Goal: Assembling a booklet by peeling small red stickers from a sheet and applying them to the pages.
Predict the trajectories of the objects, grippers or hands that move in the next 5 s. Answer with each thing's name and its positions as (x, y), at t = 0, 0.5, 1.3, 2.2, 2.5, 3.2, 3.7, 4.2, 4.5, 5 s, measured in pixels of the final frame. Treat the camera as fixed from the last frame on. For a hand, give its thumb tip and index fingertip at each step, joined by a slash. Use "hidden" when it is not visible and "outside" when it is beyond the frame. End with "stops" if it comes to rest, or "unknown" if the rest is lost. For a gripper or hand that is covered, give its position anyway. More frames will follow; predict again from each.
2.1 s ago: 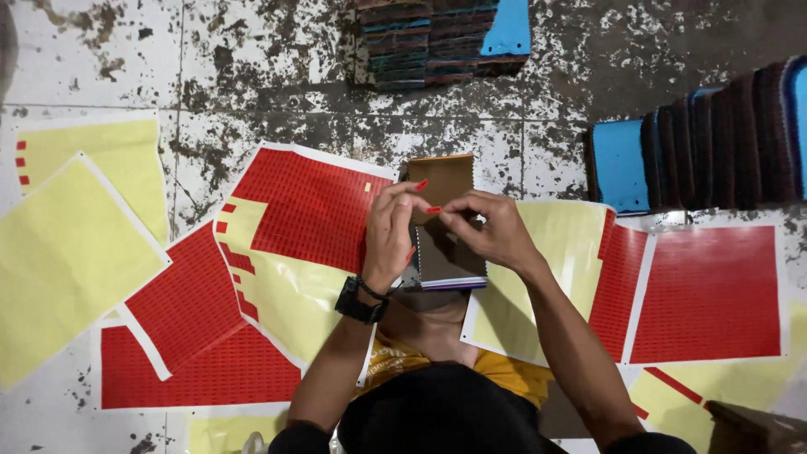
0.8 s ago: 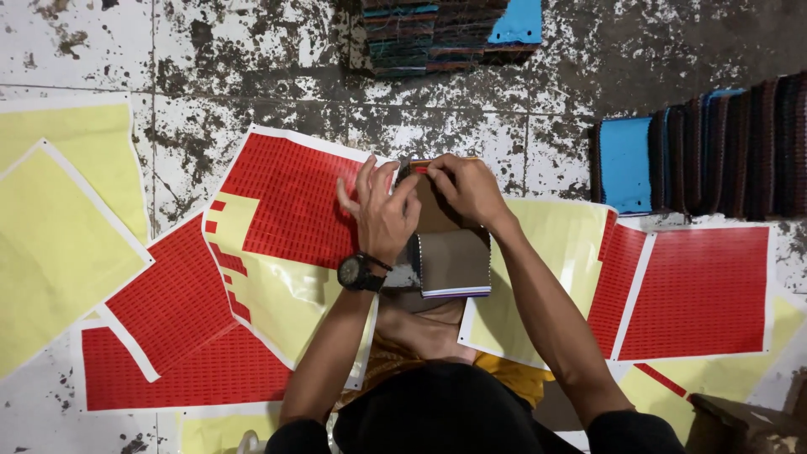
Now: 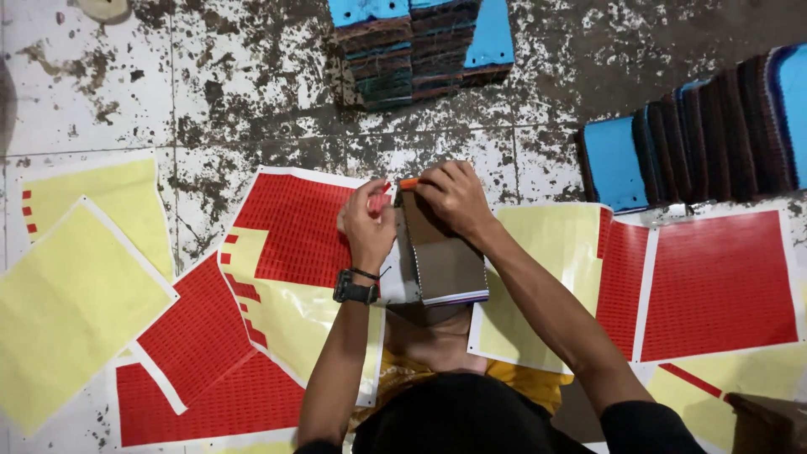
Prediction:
small red sticker: (386, 188) (409, 193) (410, 182) hidden hidden hidden hidden hidden hidden hidden
small red sticker: hidden hidden hidden (410, 203) (416, 190) (415, 183) hidden hidden hidden hidden
small red sticker: hidden hidden hidden hidden hidden hidden (398, 205) (414, 209) (416, 204) (414, 186)
left hand: (386, 208)/(384, 183) (401, 214)/(402, 181) (396, 205)/(411, 190) (401, 205)/(402, 174) (399, 207)/(398, 175) (396, 207)/(410, 193) (384, 210)/(389, 181) (402, 206)/(406, 180) (405, 207)/(409, 182) (397, 209)/(409, 196)
right hand: (415, 183)/(420, 190) (416, 200)/(415, 194) (421, 195)/(423, 189) (417, 205)/(414, 202) (426, 196)/(423, 196) (432, 190)/(425, 172) (441, 224)/(441, 217) (423, 213)/(422, 211) (424, 211)/(425, 209) (425, 195)/(426, 195)

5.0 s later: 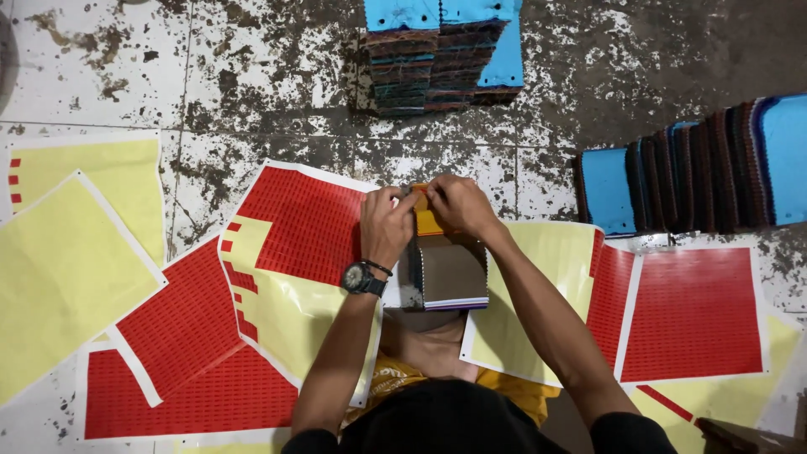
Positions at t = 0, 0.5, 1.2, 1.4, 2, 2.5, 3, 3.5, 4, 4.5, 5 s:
small red sticker: hidden hidden (420, 218) (423, 209) (419, 189) (422, 190) hidden hidden hidden hidden hidden
small red sticker: hidden hidden hidden hidden hidden hidden (421, 220) (421, 190) (419, 188) hidden hidden
left hand: (401, 210)/(415, 198) (400, 212)/(412, 196) (419, 184)/(423, 171) (399, 177)/(401, 166) (408, 204)/(419, 193) (400, 201)/(415, 187) (418, 173)/(429, 168) (393, 198)/(400, 189) (406, 208)/(416, 198) (396, 192)/(402, 177) (403, 179)/(415, 168)
right hand: (429, 199)/(430, 199) (431, 197)/(436, 190) (426, 218)/(422, 214) (427, 214)/(424, 210) (425, 198)/(425, 198) (431, 194)/(438, 193) (431, 223)/(425, 220) (430, 195)/(429, 197) (436, 190)/(434, 178) (439, 201)/(441, 196) (432, 230)/(429, 222)

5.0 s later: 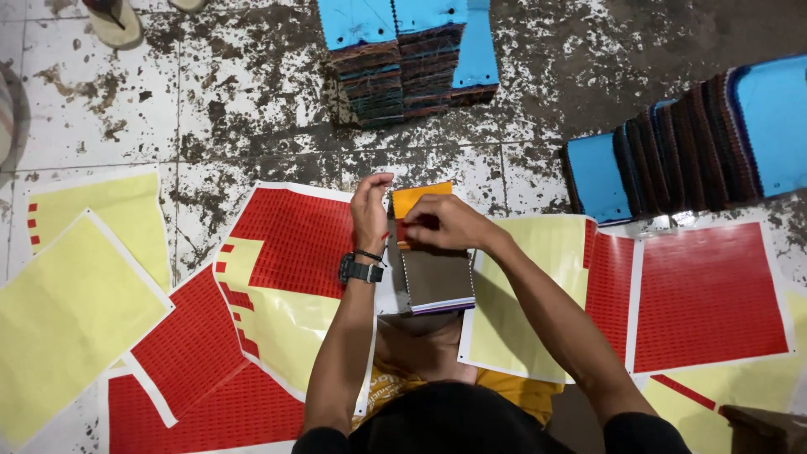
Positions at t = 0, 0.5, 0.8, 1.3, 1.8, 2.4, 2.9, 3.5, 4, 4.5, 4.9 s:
small red sticker: (385, 235) (399, 223) (399, 211) (398, 198) (400, 198) hidden hidden hidden hidden hidden hidden
left hand: (380, 186)/(391, 175) (385, 181)/(395, 169) (369, 189)/(374, 175) (385, 210)/(399, 203) (384, 213)/(396, 207) (401, 212)/(405, 220) (388, 198)/(406, 202) (407, 222)/(415, 213) (444, 229)/(452, 219) (569, 294)/(569, 272) (568, 276)/(571, 261)
right hand: (411, 234)/(407, 226) (407, 227)/(404, 225) (408, 214)/(407, 214) (409, 206)/(408, 206) (421, 195)/(422, 194) (433, 240)/(423, 220) (429, 222)/(418, 200) (438, 313)/(435, 294) (520, 260)/(529, 241) (576, 272)/(583, 270) (580, 273)/(587, 272)

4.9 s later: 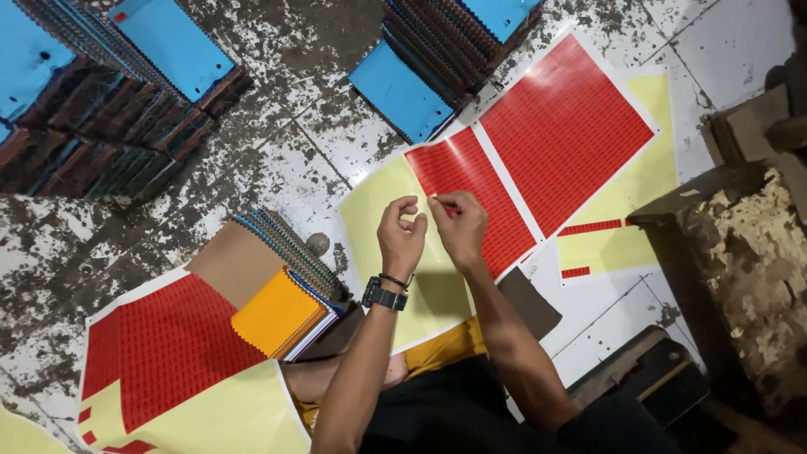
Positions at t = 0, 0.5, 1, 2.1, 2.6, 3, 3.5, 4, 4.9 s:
small red sticker: (434, 195) (417, 199) (409, 184) (377, 178) (365, 177) (366, 177) (362, 184) stops
small red sticker: hidden hidden (426, 199) (389, 184) (376, 178) (378, 180) (378, 187) (375, 187) (371, 181)
small red sticker: hidden hidden hidden (408, 200) (394, 190) (394, 196) (394, 206) (393, 201) (390, 193)
left hand: (419, 216)/(414, 200) (419, 210)/(416, 202) (422, 205)/(409, 187) (406, 204)/(374, 183) (389, 196)/(363, 179) (371, 194)/(364, 181) (362, 201)/(361, 186) (364, 199)/(360, 187) (380, 203)/(362, 185)
right hand: (431, 203)/(436, 198) (424, 197)/(432, 191) (438, 204)/(440, 184) (421, 190)/(428, 186) (412, 206)/(419, 199) (399, 217)/(416, 192) (412, 187)/(415, 183) (384, 233)/(387, 224) (397, 209)/(406, 204)

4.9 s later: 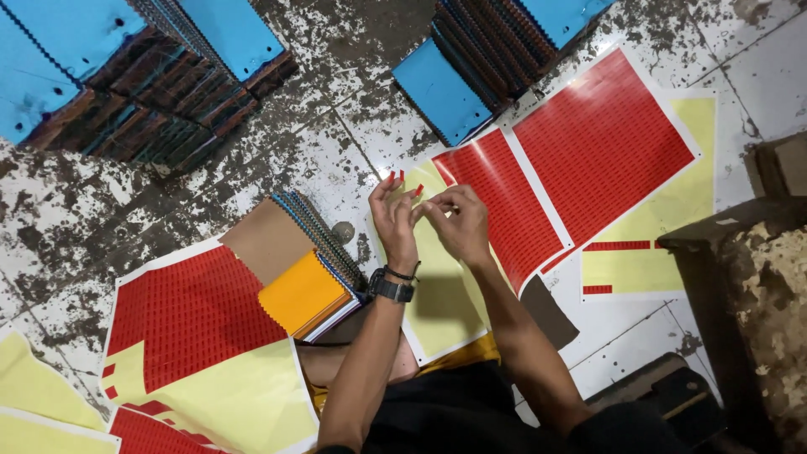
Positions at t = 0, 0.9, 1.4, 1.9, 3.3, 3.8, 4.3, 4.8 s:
fabric swatch booklet: (293, 266) (293, 266) (293, 266) (293, 266) (306, 264) (310, 261) (312, 260) (299, 265)
small red sticker: (392, 175) (371, 175) (350, 191) hidden hidden hidden hidden hidden
small red sticker: (401, 175) (384, 176) (360, 185) hidden hidden hidden hidden hidden
small red sticker: (419, 189) (397, 183) (365, 189) hidden hidden hidden hidden hidden
small red sticker: hidden (406, 195) (371, 206) (261, 283) (225, 240) (232, 239) (231, 234) (220, 240)
left hand: (408, 198)/(391, 178) (371, 192)/(369, 179) (336, 211)/(345, 195) (235, 284)/(268, 275) (236, 270)/(230, 251) (239, 269)/(238, 251) (232, 265)/(235, 245) (221, 270)/(203, 248)
right hand: (423, 205)/(433, 202) (417, 217)/(423, 210) (394, 234)/(396, 220) (283, 274)/(277, 272) (240, 239)/(245, 236) (248, 238)/(250, 236) (259, 223)/(245, 209) (231, 241)/(233, 238)

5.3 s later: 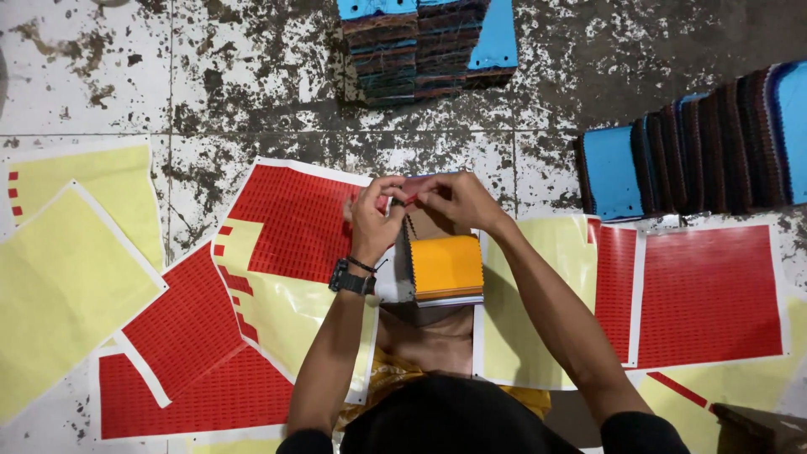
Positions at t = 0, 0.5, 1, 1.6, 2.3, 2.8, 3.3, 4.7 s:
small red sticker: hidden hidden hidden (393, 194) (408, 195) (412, 188) (415, 182) hidden
small red sticker: (410, 199) (413, 187) (418, 180) hidden hidden hidden hidden hidden
left hand: (398, 210)/(405, 184) (391, 205)/(394, 181) (413, 187)/(405, 178) (381, 191)/(379, 172) (395, 195)/(398, 178) (398, 199)/(397, 180) (411, 191)/(404, 181) (398, 184)/(401, 175)
right hand: (419, 200)/(417, 196) (423, 194)/(422, 195) (425, 191)/(428, 176) (425, 223)/(426, 211) (418, 199)/(416, 195) (426, 196)/(425, 198) (426, 188)/(425, 178) (423, 204)/(421, 201)

